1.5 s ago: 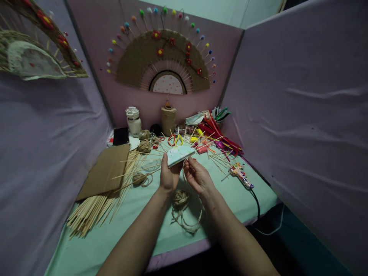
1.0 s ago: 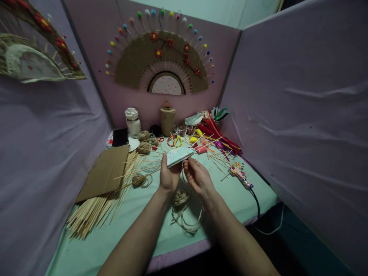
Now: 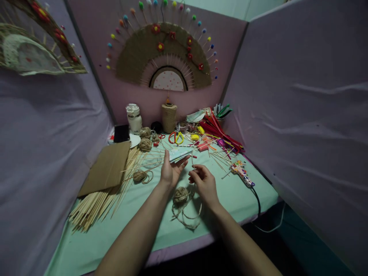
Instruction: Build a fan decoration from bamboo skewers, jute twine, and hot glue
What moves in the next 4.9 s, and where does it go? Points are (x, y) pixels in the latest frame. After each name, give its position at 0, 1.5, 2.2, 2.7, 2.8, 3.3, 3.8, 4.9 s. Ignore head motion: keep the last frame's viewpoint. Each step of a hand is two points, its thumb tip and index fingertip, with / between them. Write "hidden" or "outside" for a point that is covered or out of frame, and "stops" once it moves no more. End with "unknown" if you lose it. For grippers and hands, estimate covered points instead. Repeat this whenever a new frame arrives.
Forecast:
semicircular fan base with bamboo skewer ribs: (179, 155) (180, 165) stops
left hand: (167, 149)/(180, 151) (197, 175)/(195, 182) (179, 184)/(177, 186) (177, 182)/(174, 183) (176, 181)/(174, 182) (175, 176)/(174, 178) (174, 176)/(174, 180) (174, 176)/(177, 177)
right hand: (190, 170)/(192, 166) (192, 180)/(192, 177) (196, 170)/(194, 169) (194, 167)/(193, 169) (194, 167)/(192, 166) (193, 166)/(191, 164) (192, 165)/(189, 166) (193, 166)/(190, 167)

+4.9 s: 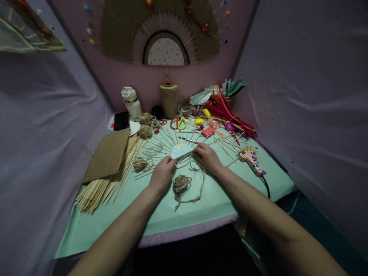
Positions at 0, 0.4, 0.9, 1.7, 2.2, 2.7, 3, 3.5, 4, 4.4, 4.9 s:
semicircular fan base with bamboo skewer ribs: (182, 151) (182, 152) (181, 151) (181, 152) (180, 150) (180, 151) (180, 151) (179, 150) (179, 144) (180, 142) (183, 144)
left hand: (173, 164)/(177, 164) (175, 163)/(177, 165) (173, 164)/(175, 166) (172, 165)/(173, 168) (177, 160)/(178, 164) (178, 162)/(179, 164) (175, 164)/(175, 163) (170, 159)/(172, 154) (175, 149)/(176, 142) (178, 148)/(178, 140) (180, 149)/(181, 144)
right hand: (195, 153)/(191, 154) (196, 152)/(193, 154) (196, 152)/(199, 149) (202, 149)/(203, 149) (181, 162)/(179, 156) (183, 158)/(182, 160) (181, 161)/(181, 162) (180, 157)/(179, 159) (183, 143)/(182, 145) (183, 143)/(184, 145) (186, 145)/(186, 147)

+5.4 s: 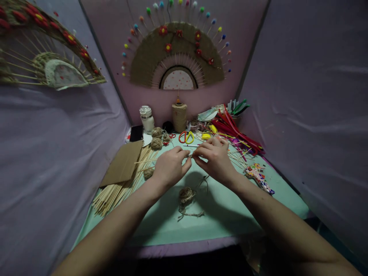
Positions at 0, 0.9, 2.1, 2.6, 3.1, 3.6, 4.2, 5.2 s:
semicircular fan base with bamboo skewer ribs: (191, 154) (193, 149) (190, 145) (184, 148) (187, 150) (191, 150) (196, 150) (197, 153)
left hand: (189, 158)/(190, 154) (188, 152)/(192, 150) (184, 143)/(185, 143) (176, 148)/(178, 146) (176, 151)/(181, 148) (184, 151)/(183, 140) (184, 151)/(189, 149) (190, 155)/(190, 140)
right hand: (193, 154)/(194, 157) (200, 148)/(197, 148) (194, 143)/(189, 141) (191, 143)/(185, 145) (193, 146)/(191, 148) (197, 146)/(193, 148) (201, 146)/(198, 147) (205, 147)/(199, 152)

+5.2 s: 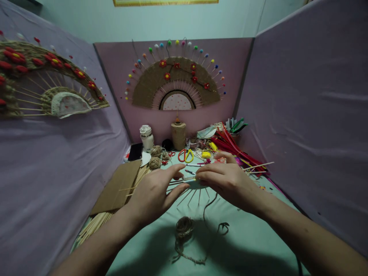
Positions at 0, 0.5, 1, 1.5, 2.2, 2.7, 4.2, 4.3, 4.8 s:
semicircular fan base with bamboo skewer ribs: (194, 182) (194, 184) (195, 185) (196, 188) (198, 189) (196, 202) (187, 195) stops
left hand: (187, 185)/(186, 167) (190, 185)/(187, 186) (186, 189)/(184, 189) (183, 193)/(191, 187) (187, 198)/(192, 194) (182, 215)/(188, 211) (176, 200)/(180, 201) (177, 200)/(178, 198) (174, 199)/(178, 197)
right hand: (203, 177)/(196, 181) (205, 180)/(196, 183) (210, 183)/(204, 186) (212, 187)/(200, 186) (209, 197)/(206, 189) (209, 212)/(210, 207) (197, 199)/(196, 199) (196, 196)/(196, 197) (197, 193)/(195, 197)

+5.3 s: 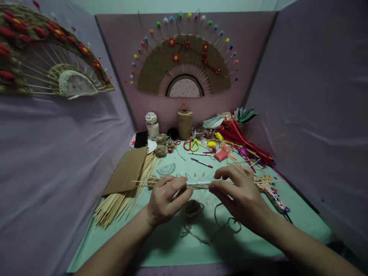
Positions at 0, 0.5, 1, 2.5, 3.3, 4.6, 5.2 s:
left hand: (186, 190)/(194, 189) (186, 191)/(192, 189) (187, 192)/(193, 192) (193, 183)/(192, 179) (189, 184)/(193, 182) (191, 189)/(197, 187) (191, 192)/(197, 189)
right hand: (213, 185)/(212, 187) (213, 186)/(211, 186) (209, 185)/(212, 188) (217, 179)/(218, 184) (216, 175)/(217, 180) (225, 186)/(218, 179) (205, 181)/(206, 186)

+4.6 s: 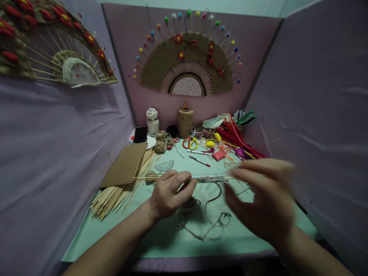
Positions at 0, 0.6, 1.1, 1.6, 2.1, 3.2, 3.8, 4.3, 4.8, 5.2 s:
semicircular fan base with bamboo skewer ribs: (204, 179) (199, 180) (198, 178) (197, 179) (196, 179) (198, 178) (205, 177) (207, 178) stops
left hand: (190, 184)/(197, 183) (190, 187)/(197, 184) (188, 186)/(195, 183) (189, 184)/(189, 180) (185, 185)/(188, 180) (184, 184)/(193, 176) (189, 188)/(197, 178) (189, 187)/(197, 176) (188, 186)/(195, 173) (191, 187)/(198, 175)
right hand: (225, 181)/(218, 174) (204, 177)/(206, 182) (209, 182)/(204, 181) (211, 181)/(206, 183) (209, 186)/(203, 185) (204, 187)/(209, 175) (205, 193)/(197, 188) (207, 194)/(201, 190) (201, 201)/(196, 201) (203, 202)/(195, 199)

